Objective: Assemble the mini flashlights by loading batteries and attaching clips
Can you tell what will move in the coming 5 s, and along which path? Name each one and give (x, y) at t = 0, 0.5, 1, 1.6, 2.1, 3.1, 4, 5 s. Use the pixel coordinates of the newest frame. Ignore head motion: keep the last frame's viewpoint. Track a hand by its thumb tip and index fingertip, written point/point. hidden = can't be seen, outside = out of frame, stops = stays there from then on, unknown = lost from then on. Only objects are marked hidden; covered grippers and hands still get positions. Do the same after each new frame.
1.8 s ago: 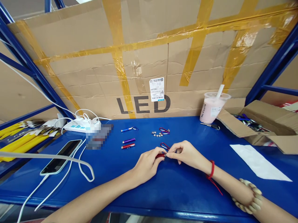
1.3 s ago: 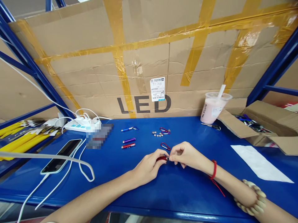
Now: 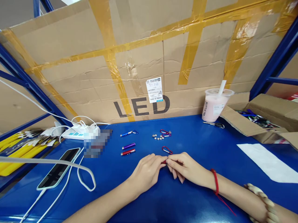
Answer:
left hand: (164, 164)/(169, 159) (163, 161)/(169, 159) (161, 159)/(168, 157) (163, 160)/(169, 158) (163, 163)/(167, 163) (164, 165)/(165, 169) (166, 164)/(166, 166) (166, 165)/(168, 162)
right hand: (165, 159)/(173, 172) (166, 161)/(170, 166) (168, 160)/(165, 157) (168, 160)/(167, 159) (168, 161)/(169, 164) (168, 163)/(171, 167) (167, 161)/(170, 163) (167, 161)/(171, 163)

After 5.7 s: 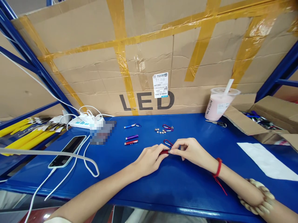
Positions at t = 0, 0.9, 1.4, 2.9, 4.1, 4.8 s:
red mini flashlight body: (164, 152) (164, 152) (164, 153) (171, 162) (155, 147) (155, 146)
small dark flashlight end cap: (169, 152) (169, 152) (169, 153) (178, 166) hidden (168, 164)
left hand: (168, 154)/(170, 152) (166, 154)/(169, 153) (166, 153)/(167, 154) (171, 159)/(174, 161) (159, 144)/(158, 143) (158, 145)/(160, 143)
right hand: (168, 150)/(172, 154) (168, 151)/(171, 154) (168, 151)/(171, 155) (166, 160)/(174, 167) (177, 177)/(171, 172) (169, 165)/(166, 162)

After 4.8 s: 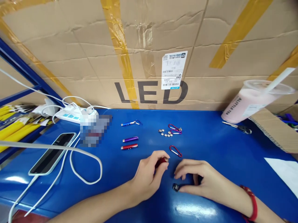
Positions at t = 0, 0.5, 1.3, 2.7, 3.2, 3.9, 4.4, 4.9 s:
red mini flashlight body: (161, 162) (157, 158) (163, 164) hidden hidden (169, 172) (162, 169) (149, 147)
small dark flashlight end cap: (176, 187) (173, 183) (180, 160) hidden hidden hidden hidden hidden
left hand: (164, 162)/(167, 158) (161, 156)/(165, 152) (170, 164)/(172, 159) (174, 182)/(180, 176) unknown
right hand: (178, 190)/(174, 182) (175, 189)/(167, 181) (182, 163)/(178, 159) unknown

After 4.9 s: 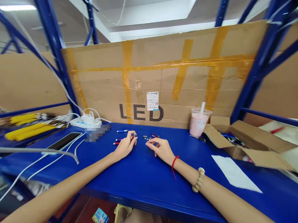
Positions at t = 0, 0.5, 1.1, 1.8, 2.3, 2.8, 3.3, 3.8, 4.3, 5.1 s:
red mini flashlight body: (133, 138) (137, 138) (143, 138) (149, 139) (151, 138) stops
small dark flashlight end cap: hidden hidden (148, 140) (150, 141) (152, 139) stops
left hand: (136, 137)/(137, 136) (140, 136)/(140, 132) (143, 135)/(145, 136) (148, 140)/(149, 140) (152, 140)/(151, 140) (152, 142)/(151, 141) stops
right hand: (147, 144)/(146, 145) (146, 146)/(145, 146) (149, 140)/(148, 141) (149, 141)/(148, 139) (153, 139)/(153, 139) (152, 140)/(153, 141) stops

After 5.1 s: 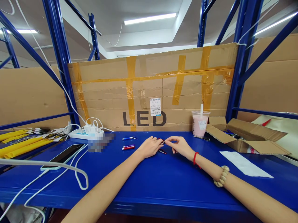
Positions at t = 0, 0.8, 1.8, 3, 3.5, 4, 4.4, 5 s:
right hand: (164, 141)/(165, 144) (164, 142)/(165, 144) (165, 144)/(168, 150) (168, 138)/(170, 139) (167, 142)/(166, 141) stops

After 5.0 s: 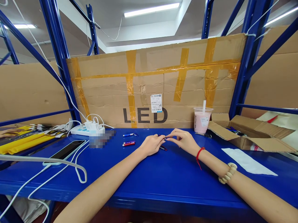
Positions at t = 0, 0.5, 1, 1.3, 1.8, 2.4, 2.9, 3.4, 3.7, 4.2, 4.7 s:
left hand: (164, 141)/(165, 139) (164, 143)/(163, 141) (165, 143)/(163, 143) (165, 144)/(163, 144) (166, 145)/(165, 143) (165, 142)/(165, 140) (165, 143)/(165, 142) (165, 144)/(166, 142) (165, 144)/(166, 142) (162, 140)/(164, 138) (160, 139)/(163, 139)
right hand: (167, 138)/(166, 138) (166, 140)/(167, 141) (167, 140)/(169, 142) (166, 142)/(168, 144) (167, 143)/(168, 146) (166, 140)/(167, 142) (166, 140)/(166, 142) (166, 141)/(167, 143) (166, 142)/(167, 144) (165, 139)/(166, 140) (165, 141)/(165, 140)

